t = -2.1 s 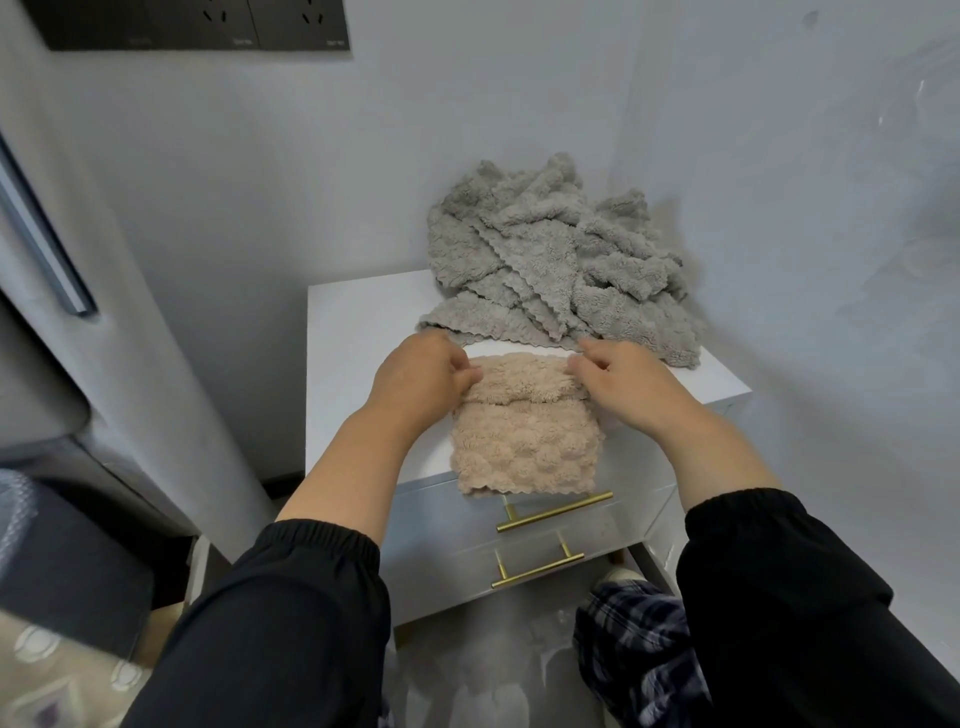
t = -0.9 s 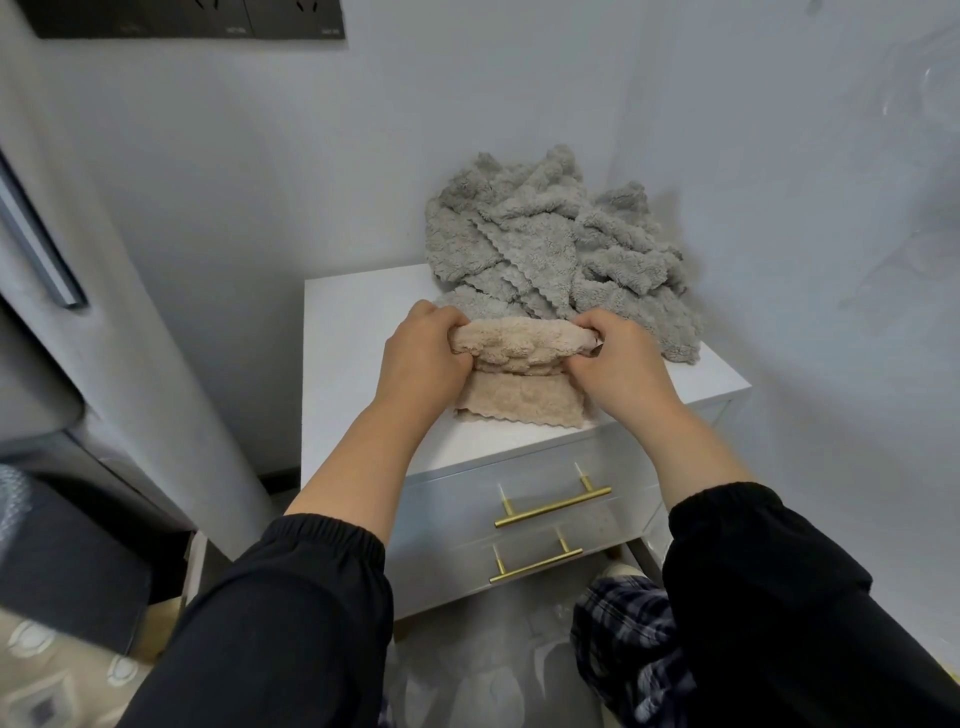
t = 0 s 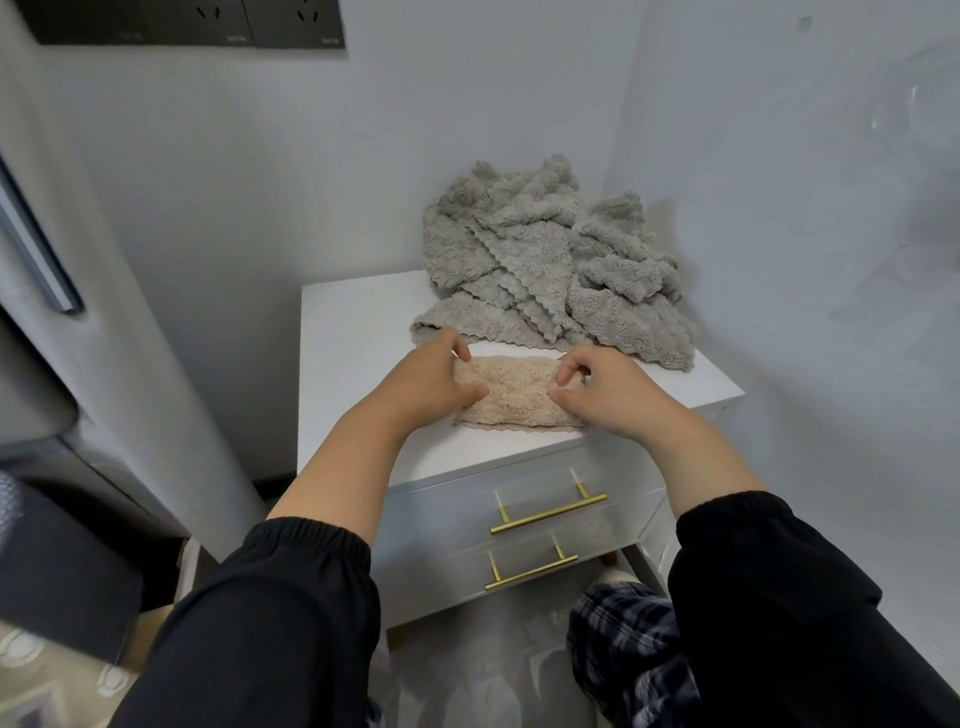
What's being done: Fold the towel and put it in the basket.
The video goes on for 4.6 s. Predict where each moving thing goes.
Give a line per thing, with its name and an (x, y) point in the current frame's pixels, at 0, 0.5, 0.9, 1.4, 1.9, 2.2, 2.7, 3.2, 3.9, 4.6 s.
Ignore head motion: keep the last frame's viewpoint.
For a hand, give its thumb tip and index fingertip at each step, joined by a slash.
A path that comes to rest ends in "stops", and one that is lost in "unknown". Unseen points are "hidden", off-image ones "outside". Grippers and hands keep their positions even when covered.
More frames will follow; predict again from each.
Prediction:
beige towel: (518, 392) (524, 375) (531, 371) (677, 422) outside outside outside outside outside outside
left hand: (487, 387)/(469, 359) (501, 382)/(490, 362) (511, 357)/(493, 337) (619, 403)/(602, 384) (828, 594)/(804, 568) outside outside outside outside outside
right hand: (547, 389)/(558, 385) (541, 370)/(542, 362) (546, 366)/(551, 350) (652, 371)/(662, 367) (924, 583)/outside outside outside outside outside outside

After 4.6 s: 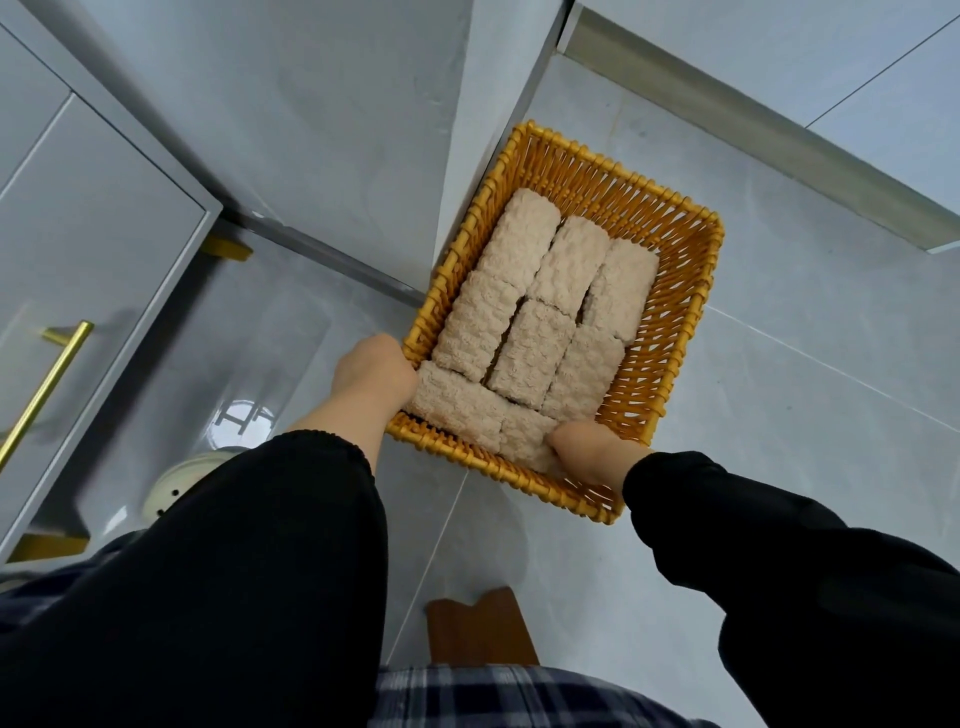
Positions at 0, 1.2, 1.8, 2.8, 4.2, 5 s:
beige towel: (537, 443) (525, 440) (564, 452) hidden hidden hidden
wicker basket: (555, 324) (561, 299) (502, 171) stops
left hand: (396, 364)/(394, 379) (409, 341)/(402, 360) (408, 282)/(410, 267) unknown
right hand: (556, 456)/(557, 451) (454, 396)/(454, 397) (488, 278)/(467, 279) unknown

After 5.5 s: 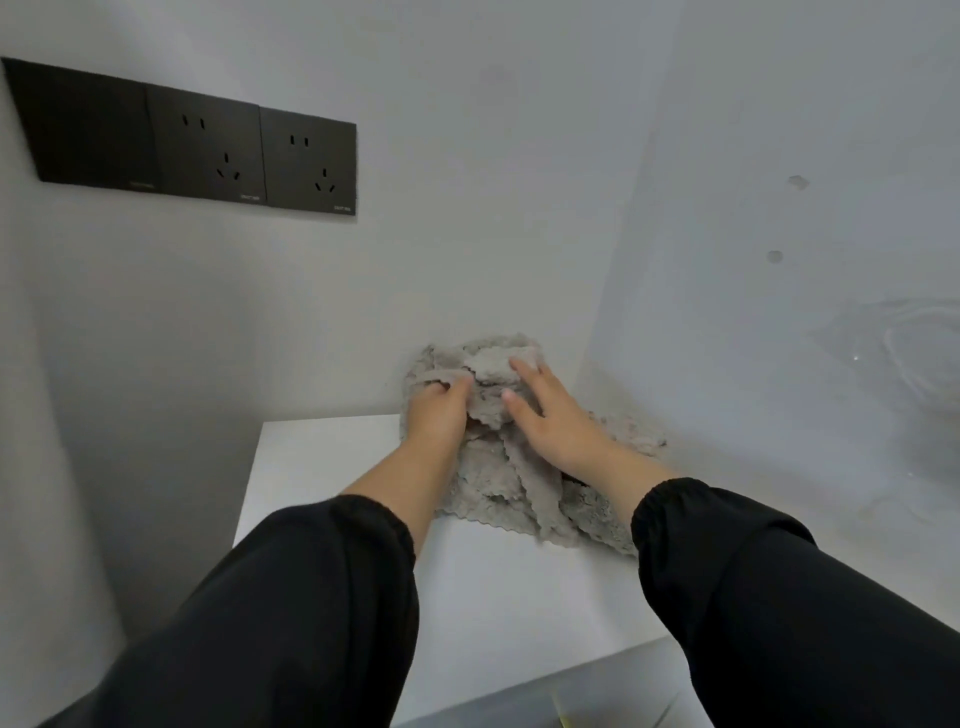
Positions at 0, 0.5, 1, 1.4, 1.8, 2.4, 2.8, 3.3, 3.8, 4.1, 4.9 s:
gray towel: (477, 393) (388, 458) (420, 440) (515, 441) (583, 502) outside (467, 566) (447, 633) (454, 585) (468, 589) (482, 609)
left hand: (470, 370)/(477, 394) (317, 338)/(331, 344) (401, 358)/(408, 358) (476, 231)/(478, 232) (389, 359)/(398, 328) (320, 487)/(319, 459) (319, 440)/(339, 431) (267, 565)/(287, 543) (407, 609)/(392, 538) (352, 559)/(369, 547) (329, 605)/(358, 601)
right hand: (502, 390)/(509, 354) (496, 465)/(507, 396) (526, 435)/(524, 363) (552, 399)/(557, 389) (710, 422)/(733, 446) (698, 559)/(720, 560) (636, 452)/(642, 482) (609, 638)/(575, 615) (566, 595)/(548, 546) (592, 558)/(570, 538) (620, 620)/(608, 615)

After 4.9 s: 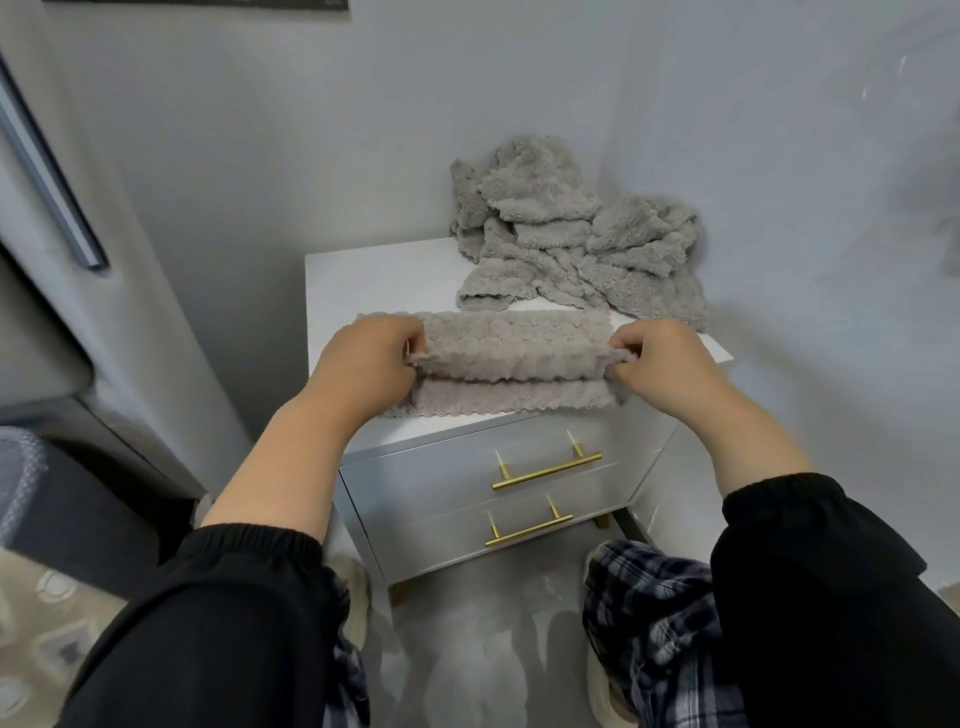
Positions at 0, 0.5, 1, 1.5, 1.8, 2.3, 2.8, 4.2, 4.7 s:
gray towel: (507, 362) (489, 358) (488, 359) (539, 433) (562, 408) (549, 417) (560, 420) (537, 413) (515, 420)
left hand: (390, 363)/(411, 356) (382, 388)/(403, 404) (504, 402)/(500, 345) (528, 343)/(503, 334) (544, 360)/(538, 332) (510, 332)/(532, 322) (521, 357)/(518, 338) (495, 329)/(506, 316) (481, 332)/(463, 352)
right hand: (618, 367)/(608, 364) (628, 387)/(602, 383) (607, 376)/(625, 401) (601, 329)/(633, 318) (569, 334)/(611, 326) (593, 342)/(596, 328) (588, 329)/(607, 320) (597, 326)/(589, 291) (584, 330)/(603, 341)

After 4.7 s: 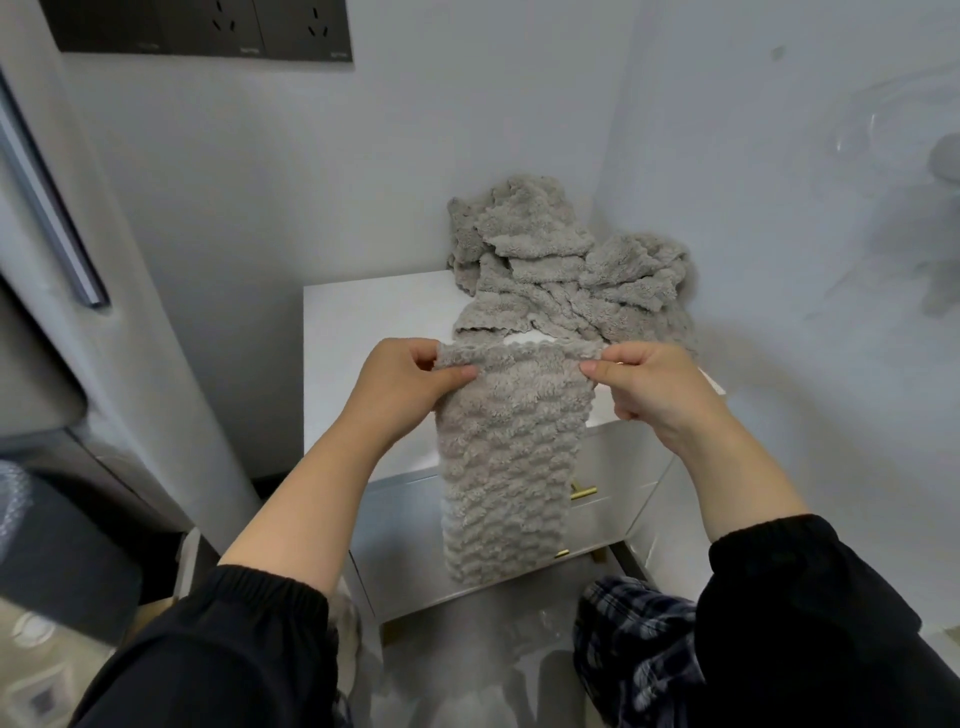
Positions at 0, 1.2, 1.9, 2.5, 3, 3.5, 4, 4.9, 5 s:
gray towel: (510, 455) (502, 442) (503, 450) (498, 406) (499, 418) (500, 421) (497, 403) (501, 379) (500, 380)
left hand: (476, 367)/(459, 387) (434, 382)/(451, 372) (457, 402)/(437, 362) (439, 355)/(449, 340) (438, 373)/(447, 374) (455, 382)/(440, 386) (449, 378)/(436, 364) (462, 372)/(443, 382) (465, 376)/(440, 367)
right hand: (578, 365)/(597, 377) (551, 379)/(547, 367) (546, 398)/(542, 354) (555, 354)/(543, 335) (558, 381)/(539, 365) (538, 371)/(540, 381) (537, 375)/(527, 348) (534, 357)/(548, 363) (528, 353)/(547, 333)

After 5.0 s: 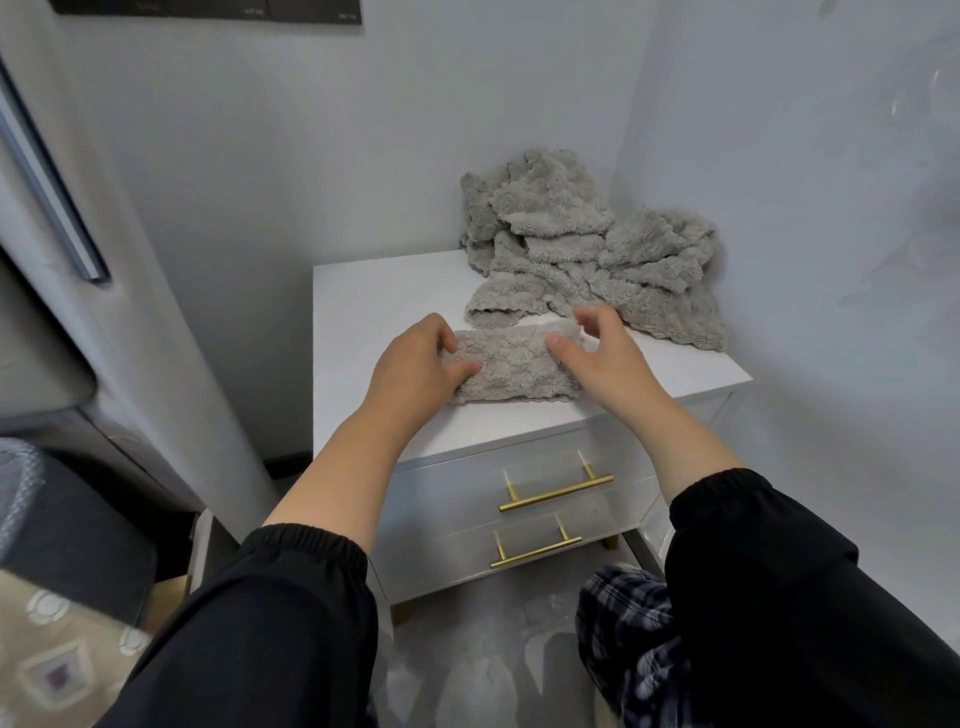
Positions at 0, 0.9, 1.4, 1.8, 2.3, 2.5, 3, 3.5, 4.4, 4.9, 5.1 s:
gray towel: (514, 363) (531, 355) (673, 421) (872, 632) outside outside outside outside outside outside outside
left hand: (479, 359)/(452, 349) (510, 364)/(496, 336) (644, 441)/(628, 414) (790, 641)/(793, 603) outside/(849, 718) (821, 709)/(792, 687) outside (745, 724)/outside (738, 710)/(754, 726) (749, 707)/(755, 718) (759, 700)/(763, 718)
right hand: (545, 336)/(565, 315) (568, 306)/(567, 348) (713, 397)/(728, 382) (946, 649)/outside outside/(943, 711) outside outside outside outside/(843, 725) (813, 713)/(846, 706) (832, 723)/(859, 716)

